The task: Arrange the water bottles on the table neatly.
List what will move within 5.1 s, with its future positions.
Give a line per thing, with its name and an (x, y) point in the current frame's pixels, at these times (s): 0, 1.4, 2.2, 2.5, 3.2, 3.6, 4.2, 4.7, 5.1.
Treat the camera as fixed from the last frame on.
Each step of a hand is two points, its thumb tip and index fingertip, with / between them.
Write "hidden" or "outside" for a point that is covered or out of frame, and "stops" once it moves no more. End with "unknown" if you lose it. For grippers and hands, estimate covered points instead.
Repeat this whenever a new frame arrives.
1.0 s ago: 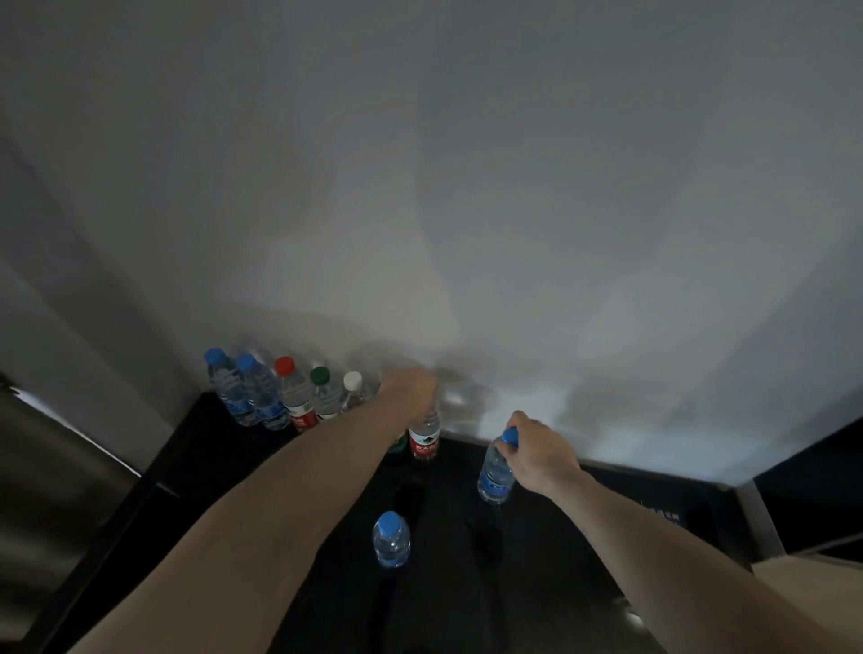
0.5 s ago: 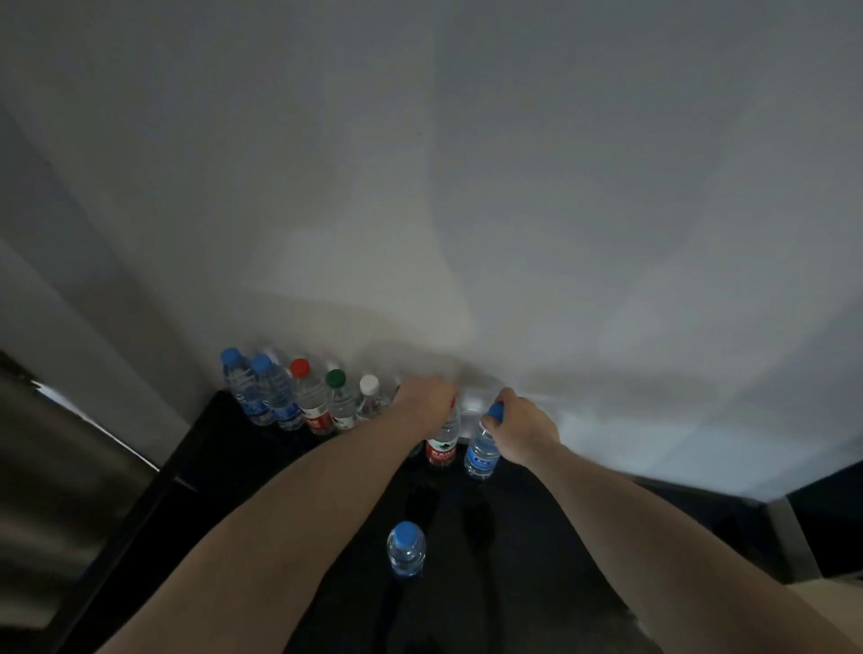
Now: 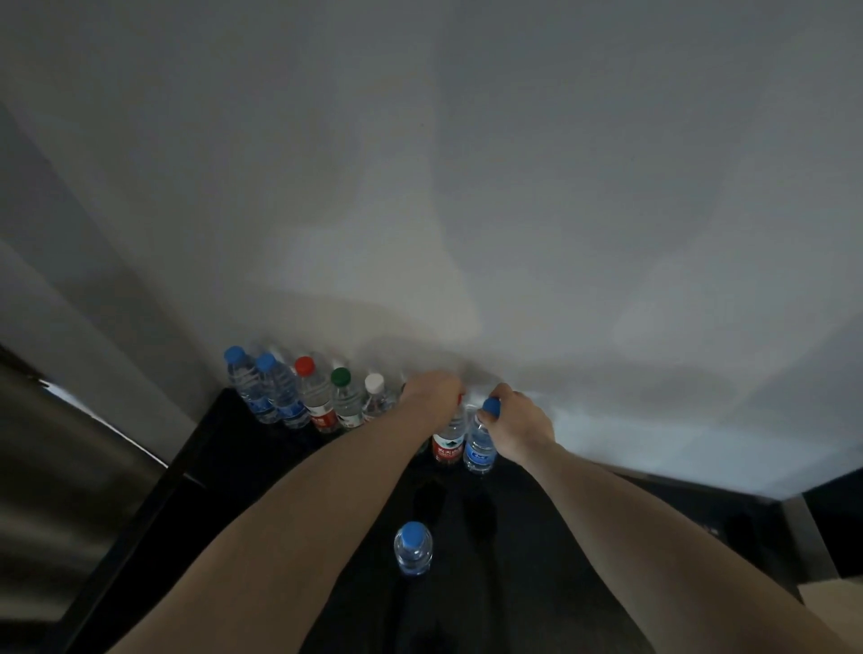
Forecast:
red-capped water bottle with red label: (449, 436) (442, 416) stops
blue-capped water bottle with blue label: (413, 549) (413, 549) (430, 610) outside outside outside outside outside (670, 590)
blue-capped water bottle with blue label: hidden outside outside outside outside outside outside (571, 586) (564, 518)
left hand: (445, 401)/(452, 403) outside/(373, 615) (428, 624)/(439, 596) outside outside outside outside/(637, 632) (583, 536)/(565, 513) (575, 476)/(553, 460)
right hand: (480, 407)/(492, 401) outside outside outside outside outside outside outside (673, 551)/(685, 547)

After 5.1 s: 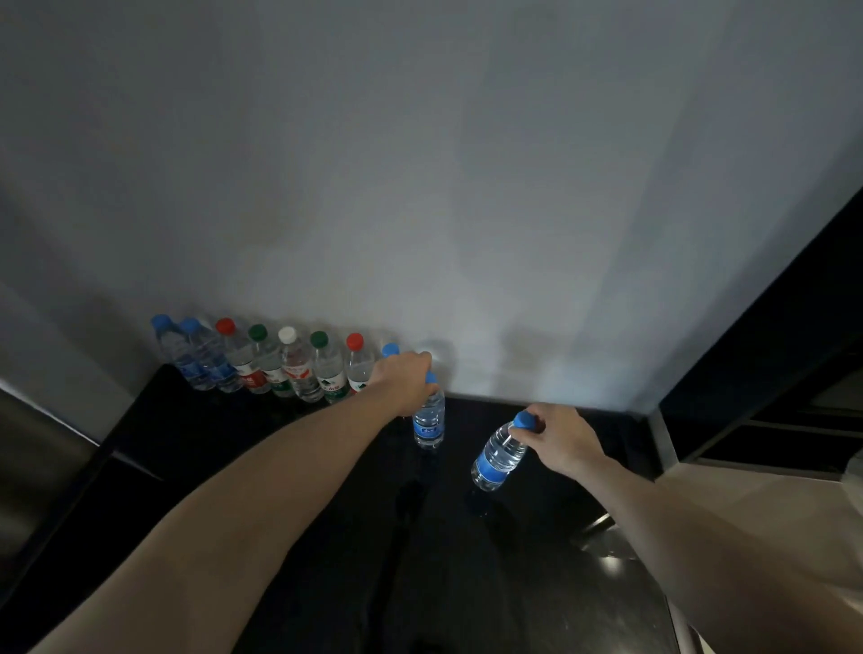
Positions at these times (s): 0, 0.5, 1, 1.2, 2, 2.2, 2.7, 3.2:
blue-capped water bottle with blue label: (502, 453) (481, 408) (459, 387) (453, 386) (450, 387) (448, 388) (444, 381) (445, 376)
blue-capped water bottle with blue label: (429, 414) (419, 388) (419, 377) stops
left hand: (437, 381)/(423, 372) (429, 360)/(419, 352) (426, 354)/(419, 341) (427, 353)/(420, 342) (426, 353)/(419, 341) (426, 353)/(420, 344) (427, 352)/(416, 342) (425, 354)/(415, 330)
right hand: (510, 428)/(521, 426) (484, 387)/(501, 388) (464, 362)/(484, 373) (458, 363)/(479, 372) (446, 372)/(465, 368) (443, 366)/(465, 366) (440, 362)/(463, 364) (449, 369)/(460, 359)

